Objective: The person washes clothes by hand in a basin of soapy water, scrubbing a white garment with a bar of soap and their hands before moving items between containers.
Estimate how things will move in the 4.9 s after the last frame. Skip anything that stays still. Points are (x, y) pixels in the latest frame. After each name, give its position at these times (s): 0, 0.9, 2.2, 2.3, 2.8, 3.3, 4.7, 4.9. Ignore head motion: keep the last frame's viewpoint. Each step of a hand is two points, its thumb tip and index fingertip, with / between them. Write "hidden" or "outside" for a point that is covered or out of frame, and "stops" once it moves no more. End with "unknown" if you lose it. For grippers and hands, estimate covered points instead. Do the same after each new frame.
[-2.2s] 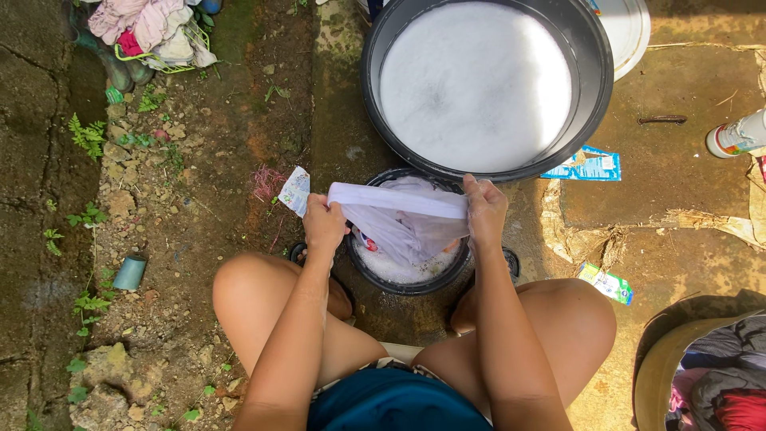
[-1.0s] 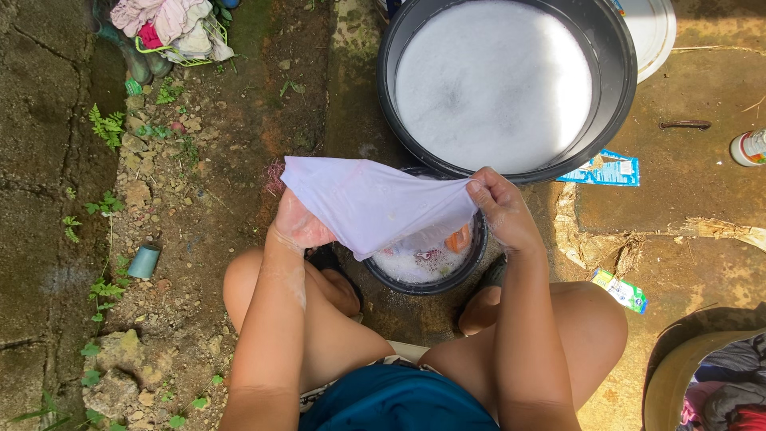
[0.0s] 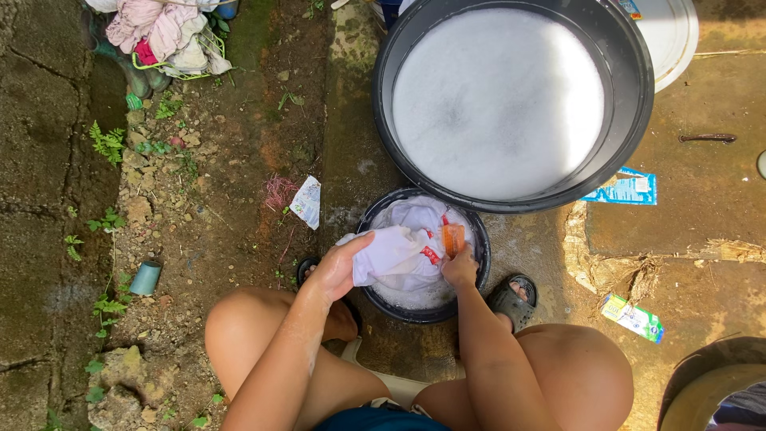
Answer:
white garment with red print: (397, 251) (398, 256) (403, 253) (406, 257) (395, 256) (405, 251) (418, 251) (410, 264)
orange scrub brush: (452, 239) (434, 244) (458, 245) (448, 251) (433, 248) (475, 224) (505, 212) (478, 226)
left hand: (366, 232)/(385, 233) (390, 228)/(407, 233) (389, 231)/(408, 232) (390, 228)/(407, 227) (378, 231)/(397, 234) (371, 225)/(392, 225) (383, 238)/(422, 244) (381, 234)/(420, 239)
right hand: (445, 256)/(468, 244) (423, 249)/(438, 253) (443, 244)/(451, 256) (436, 251)/(442, 263) (421, 243)/(437, 256) (469, 220)/(466, 225) (485, 213)/(484, 208) (462, 224)/(478, 225)

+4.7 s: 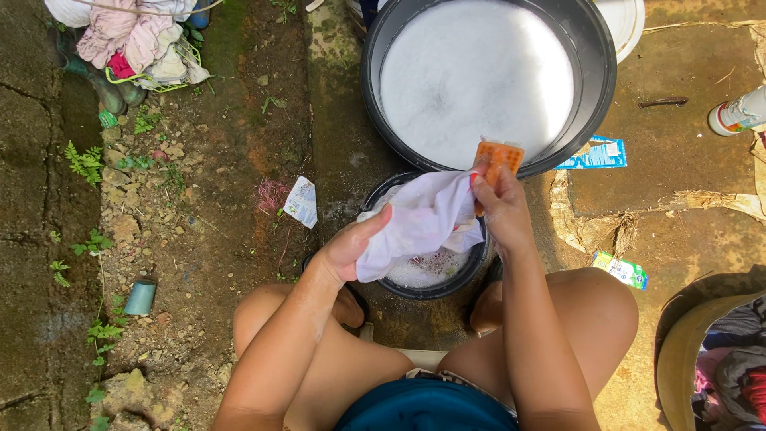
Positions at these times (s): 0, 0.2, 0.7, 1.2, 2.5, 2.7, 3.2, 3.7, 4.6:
white garment with red print: (419, 218) (413, 229) (420, 215) (405, 236) (397, 234) (419, 209) (377, 211) (382, 184) (407, 204)
orange scrub brush: (497, 168) (474, 184) (408, 234) (448, 195) (445, 197) (405, 223) (451, 197) (521, 139) (409, 221)
left hand: (387, 206)/(422, 211) (385, 203)/(420, 206) (388, 209)/(417, 207) (385, 213)/(413, 213) (371, 210)/(401, 209) (380, 210)/(407, 213) (330, 172)/(358, 172) (235, 152)/(299, 131) (382, 213)/(405, 215)
right hand: (476, 176)/(474, 173) (456, 189)/(470, 189) (393, 257)/(414, 255) (415, 202)/(428, 211) (415, 205)/(430, 217) (382, 247)/(400, 243) (430, 213)/(432, 198) (500, 161)/(497, 150) (409, 214)/(421, 229)

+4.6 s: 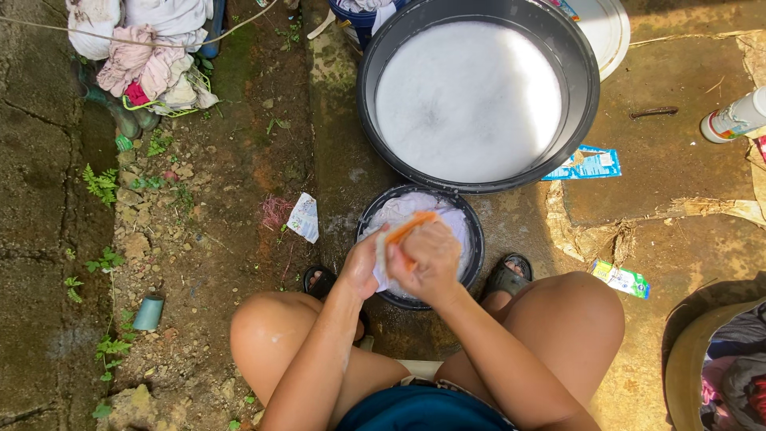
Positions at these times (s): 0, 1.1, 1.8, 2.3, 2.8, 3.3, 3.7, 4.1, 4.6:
white garment with red print: (407, 215) (401, 242) (416, 230) (420, 226) (403, 236) (403, 236) (420, 226) (398, 235) (379, 221)
orange scrub brush: (407, 232) (443, 204) (452, 266) (408, 231) (439, 220) (444, 212) (397, 244) (426, 220) (460, 229)
left hand: (382, 225)/(406, 226) (372, 228)/(396, 225) (395, 223)/(404, 224) (393, 231)/(397, 223) (388, 233)/(402, 230) (384, 236)/(400, 234) (382, 238)/(391, 231) (375, 243)/(386, 234) (333, 195)/(368, 184)
right hand: (407, 226)/(419, 240) (435, 207)/(440, 212) (442, 272)/(451, 271) (404, 229)/(411, 234) (421, 219)/(425, 231) (425, 216)/(431, 223) (403, 234)/(411, 245) (411, 225)/(422, 225) (413, 250)/(419, 232)

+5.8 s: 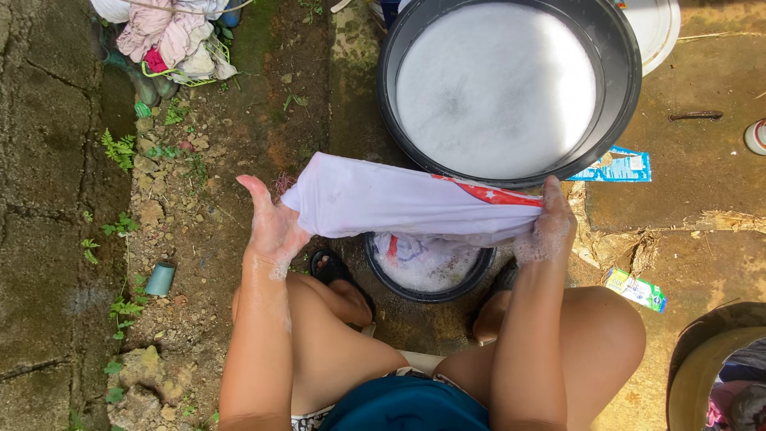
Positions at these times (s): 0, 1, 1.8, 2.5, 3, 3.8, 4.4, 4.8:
white garment with red print: (407, 201) (415, 227) (410, 224) (420, 208) (409, 209) (404, 225) (407, 228) (414, 236)
orange scrub brush: hidden (444, 205) (451, 212) (415, 224) (425, 214) (448, 191) (433, 164) (446, 196)
left hand: (237, 179)/(326, 173) (389, 218)/(403, 221) (382, 215)/(397, 218) (395, 214)/(414, 212) (386, 212)/(407, 214) (375, 203)/(398, 207) (391, 218)/(409, 225) (385, 225)/(410, 224)
right hand: (555, 180)/(545, 181) (456, 230)/(457, 225) (442, 211)/(442, 227) (418, 220)/(423, 242) (423, 204)/(418, 224) (446, 190)/(448, 200) (419, 193)/(417, 176) (425, 203)/(431, 204)

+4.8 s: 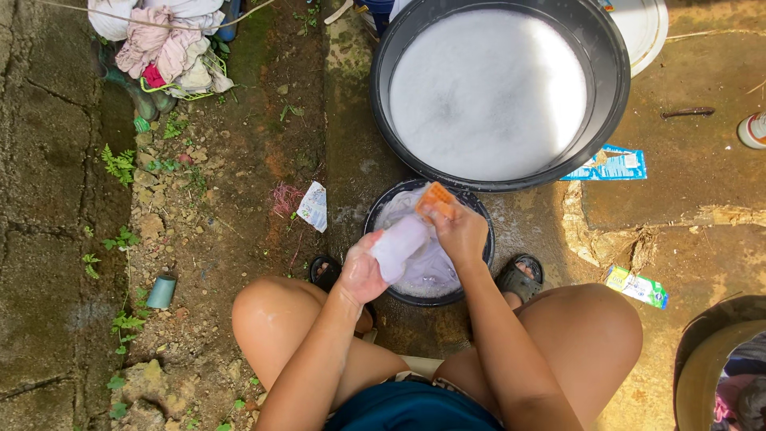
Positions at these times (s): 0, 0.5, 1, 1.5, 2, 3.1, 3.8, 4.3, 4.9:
white garment with red print: (407, 243) (394, 240) (425, 225) (378, 220) (378, 192) (433, 221) (405, 218) (419, 223) (391, 216)
orange scrub brush: (437, 202) (414, 229) (387, 247) (445, 208) (500, 140) (389, 233) (468, 262) stops
left hand: (377, 233)/(402, 230) (374, 229)/(401, 227) (378, 224)/(403, 222) (303, 186)/(366, 189) (202, 197)/(280, 151) (377, 209)/(406, 205) (361, 198)/(386, 205) (381, 193)/(430, 201) (245, 185)/(339, 185)
right hand: (416, 210)/(422, 210) (398, 241)/(413, 248) (394, 240)/(392, 239) (427, 223)/(429, 215) (488, 163)/(485, 158) (385, 238)/(394, 228) (369, 249)/(380, 234) (403, 229)/(404, 238) (511, 179)/(507, 209)

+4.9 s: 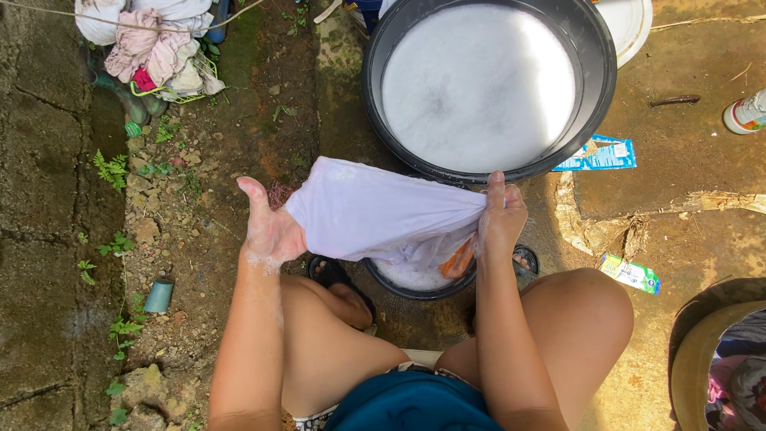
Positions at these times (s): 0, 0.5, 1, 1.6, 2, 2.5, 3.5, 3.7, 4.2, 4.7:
white garment with red print: (383, 213) (412, 236) (408, 227) (412, 219) (425, 215) (397, 230) (380, 230) (381, 233) (389, 232) (424, 218)
orange scrub brush: (458, 259) (458, 259) (453, 243) (442, 261) (395, 189) (421, 179) (387, 175) (391, 173) (428, 164) (394, 197)
left hand: (237, 186)/(331, 185) (381, 205)/(408, 209) (370, 209)/(392, 206) (381, 211)/(401, 212) (370, 213)/(397, 212) (380, 222)/(401, 223) (362, 215)/(386, 208) (364, 215)/(388, 205) (357, 219)/(387, 214) (371, 220)/(395, 216)
right hand: (499, 174)/(496, 203) (470, 227)/(471, 230) (445, 252)/(467, 255) (452, 250)/(457, 258) (383, 216)/(388, 215) (424, 190)/(423, 199) (373, 215)/(391, 229) (412, 187)/(406, 197) (410, 186)/(410, 194) (377, 227)/(399, 244)

